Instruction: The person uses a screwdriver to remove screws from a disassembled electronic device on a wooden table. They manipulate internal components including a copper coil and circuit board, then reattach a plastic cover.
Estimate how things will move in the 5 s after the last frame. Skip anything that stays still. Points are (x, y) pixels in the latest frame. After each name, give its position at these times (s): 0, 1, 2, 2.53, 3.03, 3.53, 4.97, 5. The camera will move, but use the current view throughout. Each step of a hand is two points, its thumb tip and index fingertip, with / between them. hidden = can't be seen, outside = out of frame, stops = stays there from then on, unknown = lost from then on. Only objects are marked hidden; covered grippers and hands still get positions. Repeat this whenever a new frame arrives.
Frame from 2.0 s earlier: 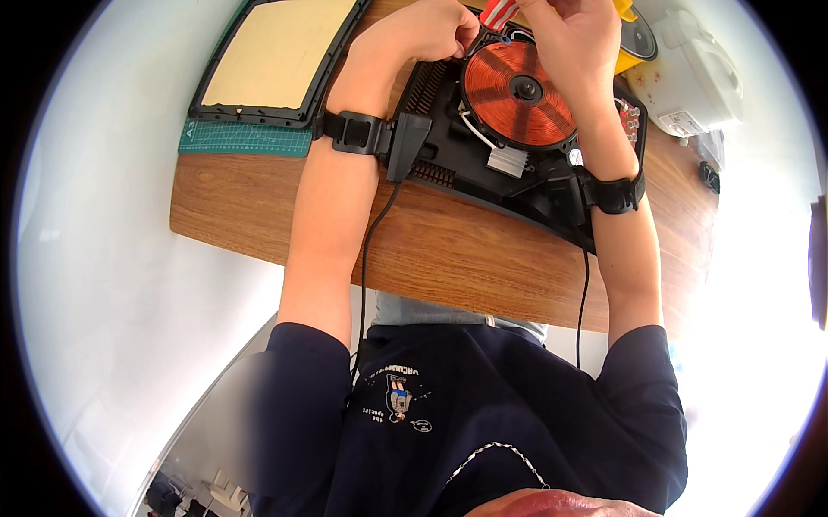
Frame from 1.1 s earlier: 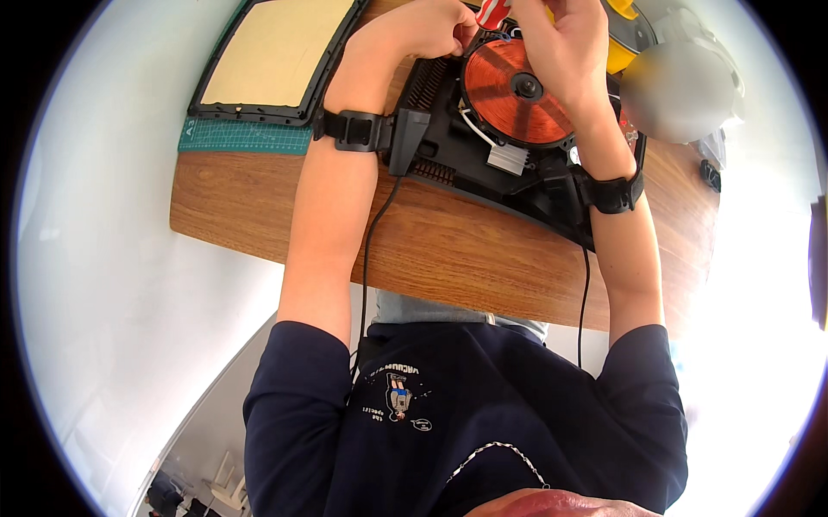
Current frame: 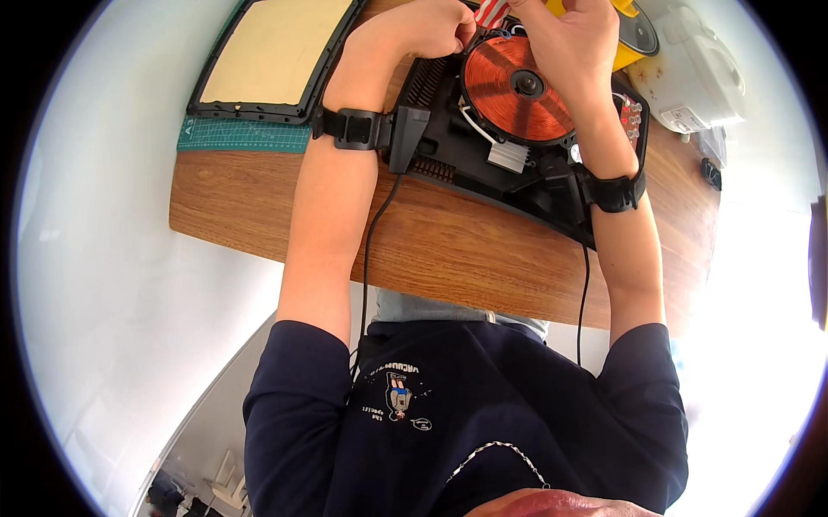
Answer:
American flag pattern screwdriver: (490, 13) (494, 13) (529, 8) (590, 31) (626, 83) (625, 87) (618, 87) (618, 87)
right hand: outside outside outside (651, 14)/outside (683, 81)/(686, 57) (663, 75)/(685, 51) (651, 77)/(676, 48) (650, 77)/(676, 48)

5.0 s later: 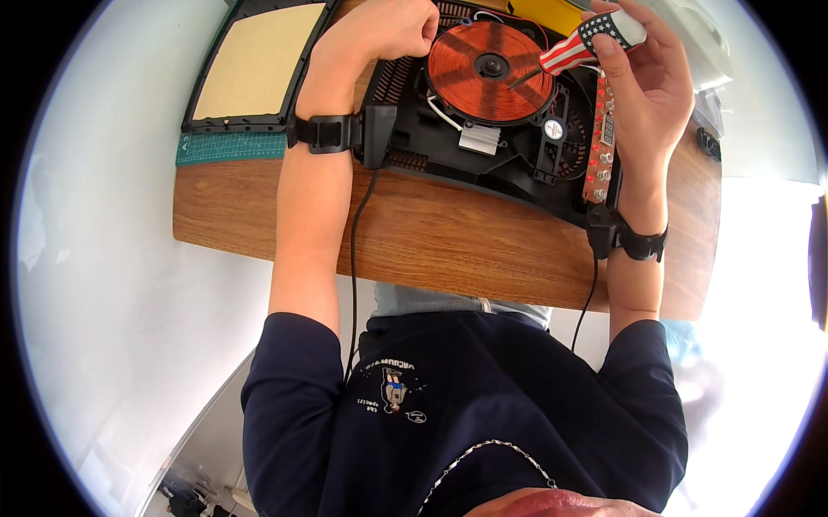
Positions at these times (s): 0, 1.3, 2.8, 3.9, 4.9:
right hand: (603, 33)/outside (605, 36)/(628, 3) (601, 42)/(625, 7) (598, 45)/(623, 9) (625, 40)/(649, 10)

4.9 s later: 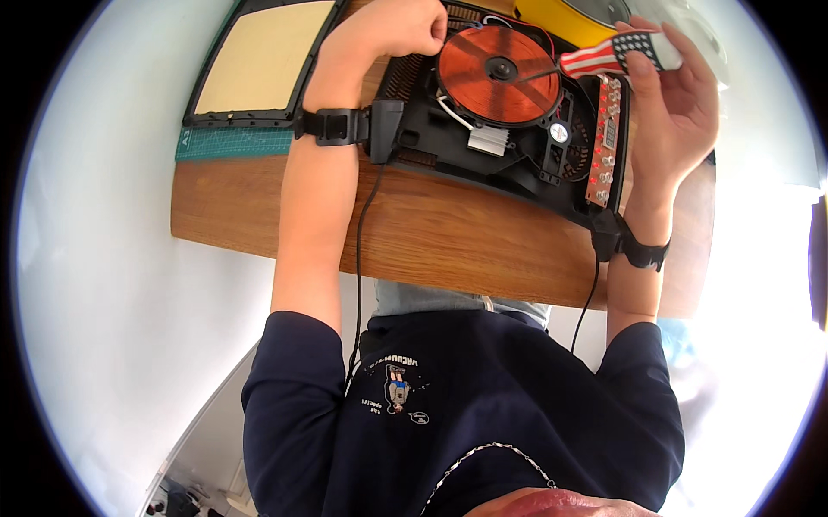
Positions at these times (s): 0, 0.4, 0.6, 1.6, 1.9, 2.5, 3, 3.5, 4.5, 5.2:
American flag pattern screwdriver: (593, 59) outside outside (446, 7) (450, 4) (450, 5) (440, 7) (443, 8) (472, 1) outside
left hand: (434, 39)/(430, 36) (426, 33)/(428, 28) (429, 40)/(436, 34) (424, 49)/(434, 39) (429, 51)/(437, 40) (433, 53)/(437, 42) (430, 56)/(431, 44) (433, 55)/(432, 44) (438, 49)/(441, 36) (436, 47)/(437, 35)
right hand: (634, 50)/(657, 22) outside outside outside outside outside outside outside outside outside

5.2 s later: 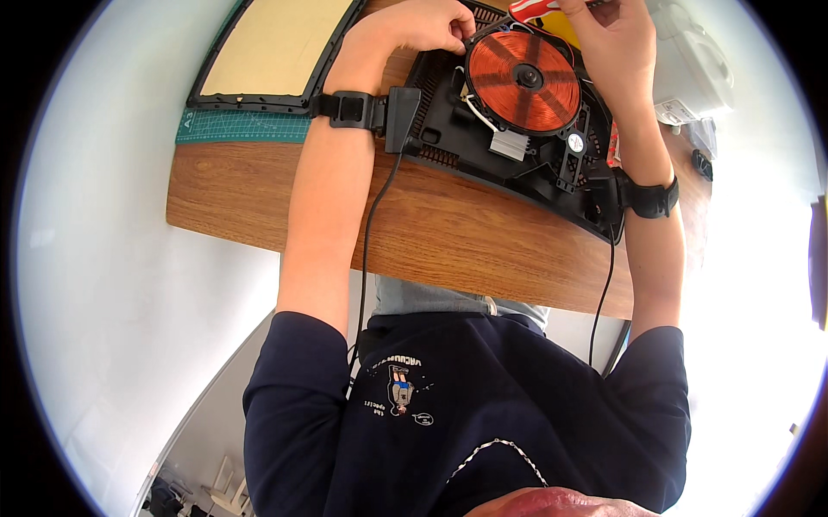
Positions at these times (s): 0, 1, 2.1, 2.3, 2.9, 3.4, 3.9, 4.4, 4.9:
American flag pattern screwdriver: (533, 8) (690, 67) (716, 82) (723, 91) (728, 101) (731, 104) (741, 116) (746, 122) (749, 127)
round copper induction coil: (525, 79) (525, 79) (525, 79) (525, 79) (525, 79) (519, 78) (523, 73) (532, 66) (530, 42)
left hand: (461, 48)/(462, 37) outside outside outside (487, 137)/(531, 74) (517, 151)/(540, 83) (519, 127)/(549, 84) (523, 86)/(545, 67) (525, 61)/(529, 37)
right hand: outside (727, 89)/(737, 82) (751, 107)/(759, 98) (757, 115)/(764, 104) (751, 107)/(759, 97) (755, 112)/(763, 102) (758, 114)/(765, 102) stops

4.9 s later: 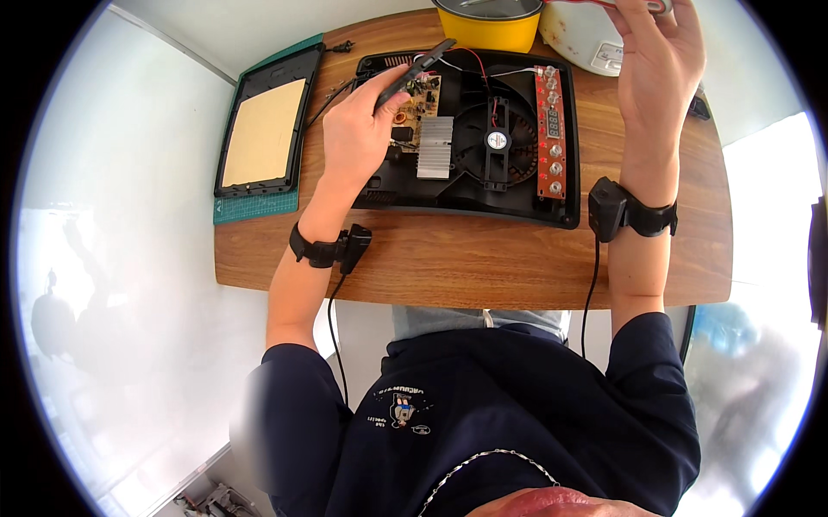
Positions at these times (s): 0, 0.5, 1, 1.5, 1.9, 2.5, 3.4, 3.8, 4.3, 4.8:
American flag pattern screwdriver: (602, 1) (533, 13) (471, 68) (422, 99) (490, 35) hidden hidden (466, 61) stops
round copper induction coil: (414, 72) (406, 72) (404, 74) (391, 88) (401, 77) stops
left hand: (408, 94)/(404, 71) (402, 94)/(389, 71) (401, 96)/(391, 72) (394, 98)/(388, 72) stops
right hand: outside outside (478, 47)/(475, 1) (430, 94)/(420, 48) (522, 9)/outside (459, 68)/(460, 64) (453, 69)/(433, 73) (455, 69)/(434, 74) (449, 67)/(431, 71) (445, 68)/(436, 68)

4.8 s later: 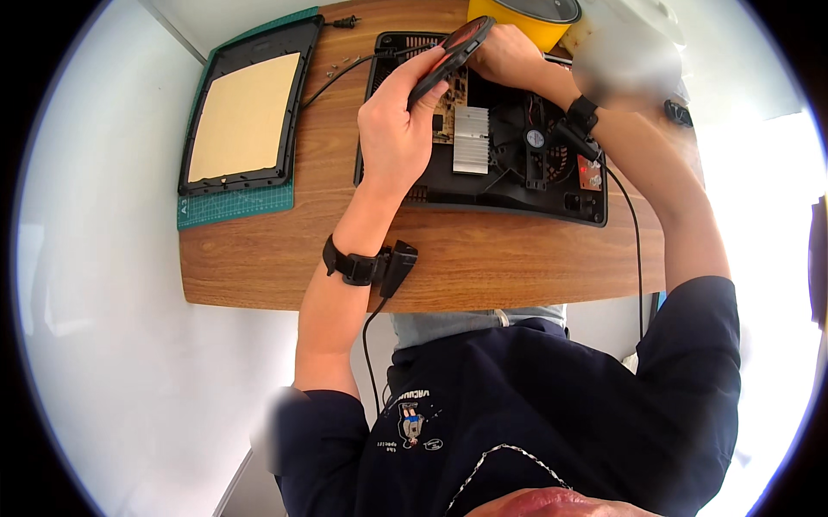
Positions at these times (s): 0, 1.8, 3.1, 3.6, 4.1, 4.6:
right hand: (467, 57)/(457, 55) (466, 56)/(466, 51) (461, 56)/(468, 55) (467, 62)/(470, 63) (469, 57)/(477, 54) (468, 61)/(471, 58)

